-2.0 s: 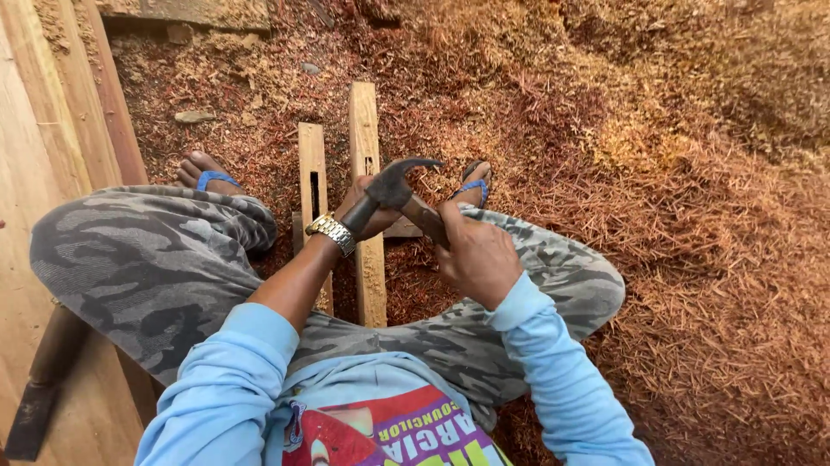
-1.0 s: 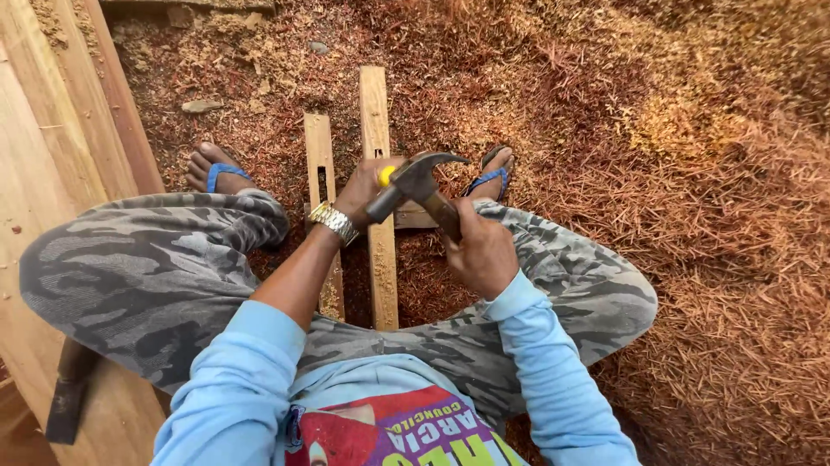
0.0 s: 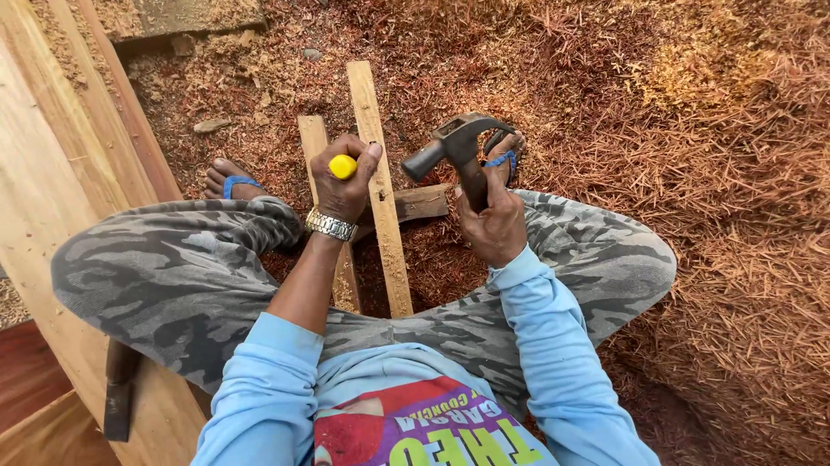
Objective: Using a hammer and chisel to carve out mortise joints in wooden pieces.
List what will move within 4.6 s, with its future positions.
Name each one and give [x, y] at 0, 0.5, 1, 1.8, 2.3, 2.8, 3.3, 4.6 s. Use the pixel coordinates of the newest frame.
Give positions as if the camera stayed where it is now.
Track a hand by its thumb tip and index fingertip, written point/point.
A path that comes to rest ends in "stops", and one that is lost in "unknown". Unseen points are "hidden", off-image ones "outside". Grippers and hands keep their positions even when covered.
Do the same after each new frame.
claw hammer: [464, 153] [465, 158] [459, 160] [448, 190] [384, 194] [376, 192] [402, 193] [463, 127]
yellow-handled chisel: [344, 168] [346, 183] [346, 185] [370, 189] hidden hidden hidden [375, 199]
left hand: [377, 147]/[369, 164] [379, 168]/[368, 185] [379, 168]/[368, 185] [405, 194]/[389, 188] [404, 187]/[397, 186] [410, 198]/[408, 185] [415, 195]/[403, 195] [404, 180]/[390, 194]
right hand: [457, 191]/[468, 177] [455, 193]/[466, 170] [451, 196]/[463, 186] [437, 214]/[445, 180] [431, 237]/[429, 202] [434, 244]/[424, 207] [439, 239]/[434, 203] [473, 170]/[490, 147]

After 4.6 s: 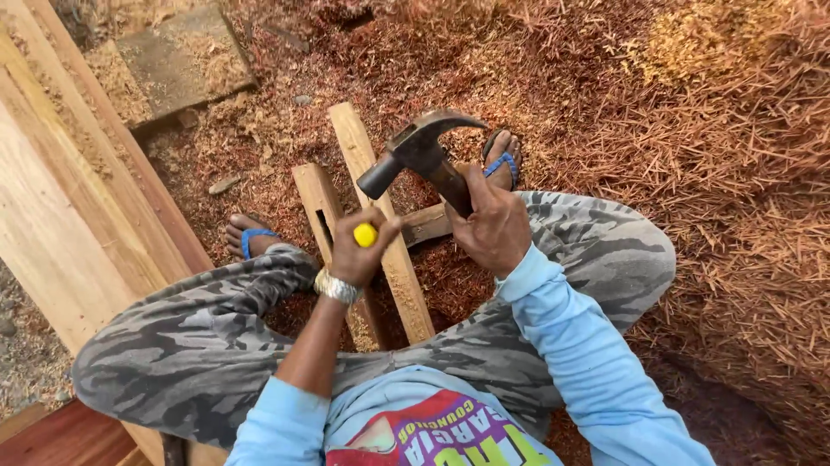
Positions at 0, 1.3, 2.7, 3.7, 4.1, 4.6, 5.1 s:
claw hammer: [428, 155] [452, 183] [388, 183] [431, 145] [447, 132] [431, 151] [439, 183]
yellow-handled chisel: [366, 234] [326, 179] hidden [323, 155] [328, 121] [339, 139] [362, 167]
left hand: [391, 210]/[380, 226] [361, 170]/[359, 167] [399, 174]/[397, 173] [324, 140]/[346, 146] [346, 114]/[341, 110] [373, 133]/[343, 125] [381, 183]/[377, 163]
right hand: [448, 195]/[459, 170] [443, 214]/[458, 200] [430, 216]/[436, 196] [427, 180]/[440, 155] [439, 184]/[461, 145] [432, 194]/[451, 152] [442, 236]/[459, 195]

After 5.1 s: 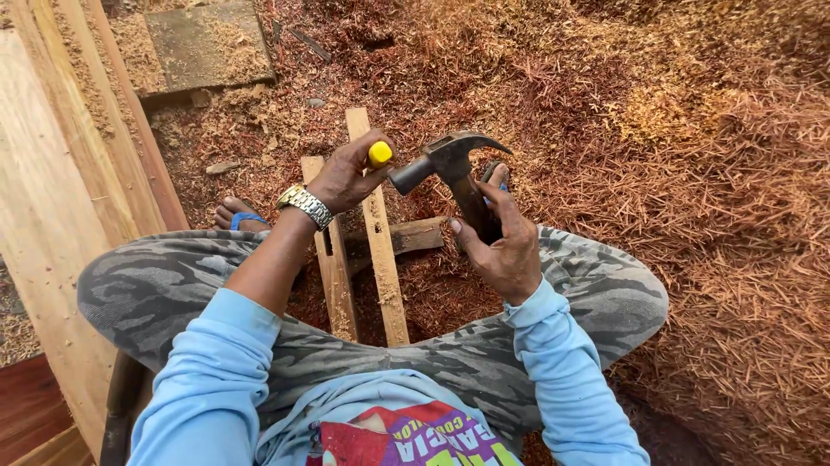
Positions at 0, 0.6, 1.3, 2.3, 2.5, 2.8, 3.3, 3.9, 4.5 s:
claw hammer: [456, 172] [480, 211] [427, 183] [408, 172] [489, 203] [418, 160] [435, 173] [499, 157] [511, 173]
yellow-handled chisel: [379, 154] [385, 164] [400, 181] [384, 176] [390, 168] [389, 170] [404, 234] [369, 142] [379, 171]
left hand: [394, 172]/[394, 152] [395, 181]/[396, 167] [396, 187]/[408, 172] [394, 186]/[395, 170] [399, 181]/[398, 170] [394, 187]/[396, 172] [393, 222]/[418, 208] [404, 147]/[393, 144] [386, 185]/[376, 189]
right hand: [451, 223]/[474, 185] [448, 251]/[480, 218] [430, 222]/[452, 187] [419, 217]/[436, 171] [433, 216]/[474, 178] [416, 216]/[435, 171] [432, 216]/[446, 174] [477, 190]/[495, 183] [489, 186]/[506, 186]

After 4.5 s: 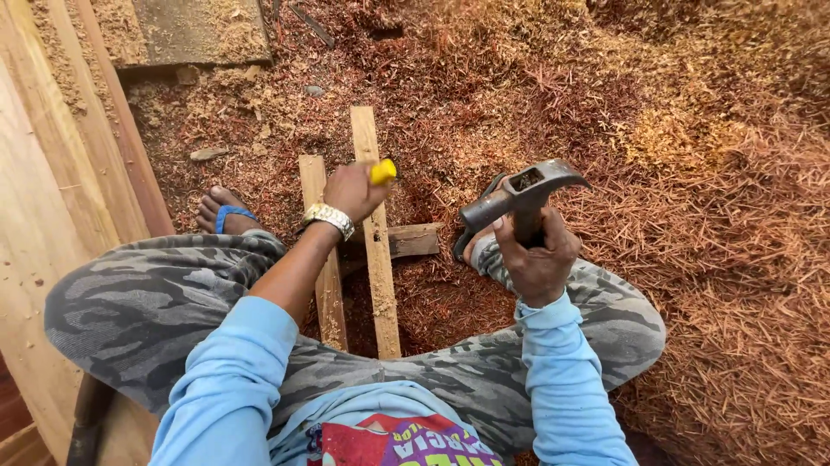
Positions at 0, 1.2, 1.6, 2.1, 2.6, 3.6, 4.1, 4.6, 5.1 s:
claw hammer: [527, 201] [500, 177] [497, 168] [494, 154] [494, 155] [488, 91] [512, 63] [531, 85] [515, 105]
yellow-handled chisel: [380, 173] [369, 147] [372, 121] [383, 117] [376, 114] [376, 88] [367, 120] [87, 106] [71, 301]
left hand: [386, 189]/[375, 192] [402, 152]/[396, 145] [407, 128]/[391, 130] [416, 140]/[397, 144] [411, 142]/[391, 146] [411, 90]/[399, 101] [403, 134]/[390, 143] [209, 123]/[164, 91] [137, 275]/[146, 242]
right hand: [502, 212]/[520, 213] [478, 217]/[500, 206] [479, 214]/[500, 183] [479, 201]/[502, 159] [481, 200]/[501, 162] [480, 146]/[502, 104] [492, 118]/[522, 81] [507, 154]/[529, 113] [517, 146]/[530, 173]

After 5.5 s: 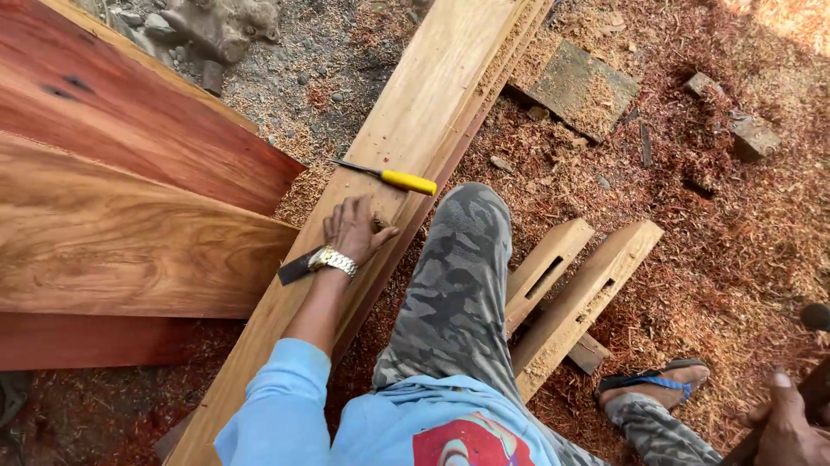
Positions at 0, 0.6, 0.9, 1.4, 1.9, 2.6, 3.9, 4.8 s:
claw hammer: [817, 356] outside outside outside outside outside [828, 380] [670, 312]
wide wooden-handled chisel: [324, 256] [508, 268] [666, 278] [603, 273] [636, 292] [627, 285] [625, 288] [604, 304]
right hand: [772, 379]/[757, 395] [829, 418]/outside [818, 416]/outside [813, 410]/outside [789, 406]/outside [788, 405]/outside [765, 397]/[827, 394] [661, 375]/[717, 335]

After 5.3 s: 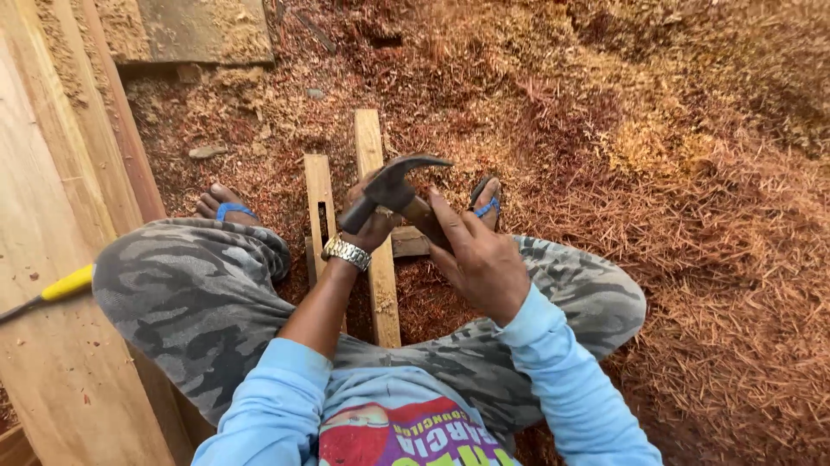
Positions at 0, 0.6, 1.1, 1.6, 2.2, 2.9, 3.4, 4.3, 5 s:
claw hammer: [399, 195] [444, 193] [493, 217] [505, 229] [509, 229] [501, 231] [501, 228] [493, 228] [450, 221]
wide wooden-handled chisel: [368, 179] [355, 149] [367, 192] [361, 204] [358, 205] [365, 211] [363, 214] [365, 210] [366, 208]
left hand: [410, 190]/[403, 177] [396, 162]/[385, 157] [407, 184]/[398, 185] [401, 192]/[392, 191] [399, 198]/[390, 199] [402, 203]/[394, 204] [402, 206]/[394, 207] [403, 202]/[393, 204] [357, 195]/[385, 198]
right hand: [435, 245]/[438, 186] [449, 246]/[465, 196] [481, 259]/[509, 221] [489, 267]/[518, 231] [494, 269]/[526, 235] [487, 269]/[518, 236] [486, 267]/[518, 233] [483, 265]/[514, 233] [466, 265]/[492, 217]

